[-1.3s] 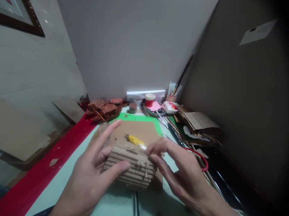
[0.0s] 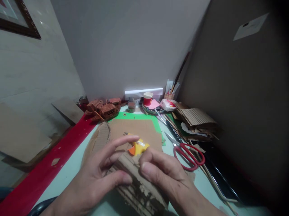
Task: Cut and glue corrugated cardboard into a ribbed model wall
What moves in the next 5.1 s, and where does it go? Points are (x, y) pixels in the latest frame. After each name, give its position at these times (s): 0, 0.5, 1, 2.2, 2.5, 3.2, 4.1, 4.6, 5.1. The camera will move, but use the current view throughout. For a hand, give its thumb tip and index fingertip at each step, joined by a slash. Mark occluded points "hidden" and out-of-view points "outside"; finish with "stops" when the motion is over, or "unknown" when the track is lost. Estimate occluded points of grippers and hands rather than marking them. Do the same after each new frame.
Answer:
corrugated cardboard piece: (138, 186) (142, 188) (145, 184) (130, 158) (128, 159) (139, 163) (131, 157) (130, 153) (137, 154)
left hand: (135, 173)/(136, 139) (134, 177)/(139, 147) (135, 172)/(135, 150) (125, 144)/(132, 140) (131, 151)/(138, 145) (134, 157)/(139, 151) (125, 146)/(130, 137) (125, 148)/(131, 141) (138, 160)/(143, 151)
right hand: (139, 163)/(147, 180) (143, 162)/(148, 177) (150, 154)/(154, 166) (172, 136)/(169, 136) (147, 160)/(140, 156) (172, 138)/(171, 146) (167, 147)/(169, 159) (159, 155)/(159, 173) (153, 161)/(151, 146)

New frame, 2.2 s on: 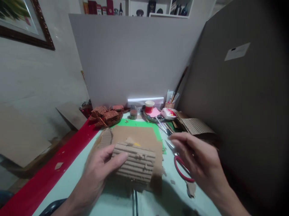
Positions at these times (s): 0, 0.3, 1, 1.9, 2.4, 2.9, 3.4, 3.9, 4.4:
corrugated cardboard piece: (134, 163) (132, 164) (142, 168) (135, 163) (134, 158) (140, 159) (152, 166) (149, 180) (162, 135)
left hand: (129, 149)/(135, 146) (135, 156)/(141, 151) (137, 162)/(142, 157) (130, 151)/(133, 143) (130, 153)/(135, 147) (141, 165)/(146, 157) (148, 181)/(156, 170) (133, 177)/(148, 157) (115, 149)/(120, 156)
right hand: (172, 144)/(169, 143) (150, 166)/(143, 162) (172, 145)/(172, 153) (168, 154)/(170, 165) (160, 162)/(160, 179) (155, 166)/(154, 152) (175, 139)/(177, 144) (207, 156)/(183, 152) (169, 136)/(173, 147)

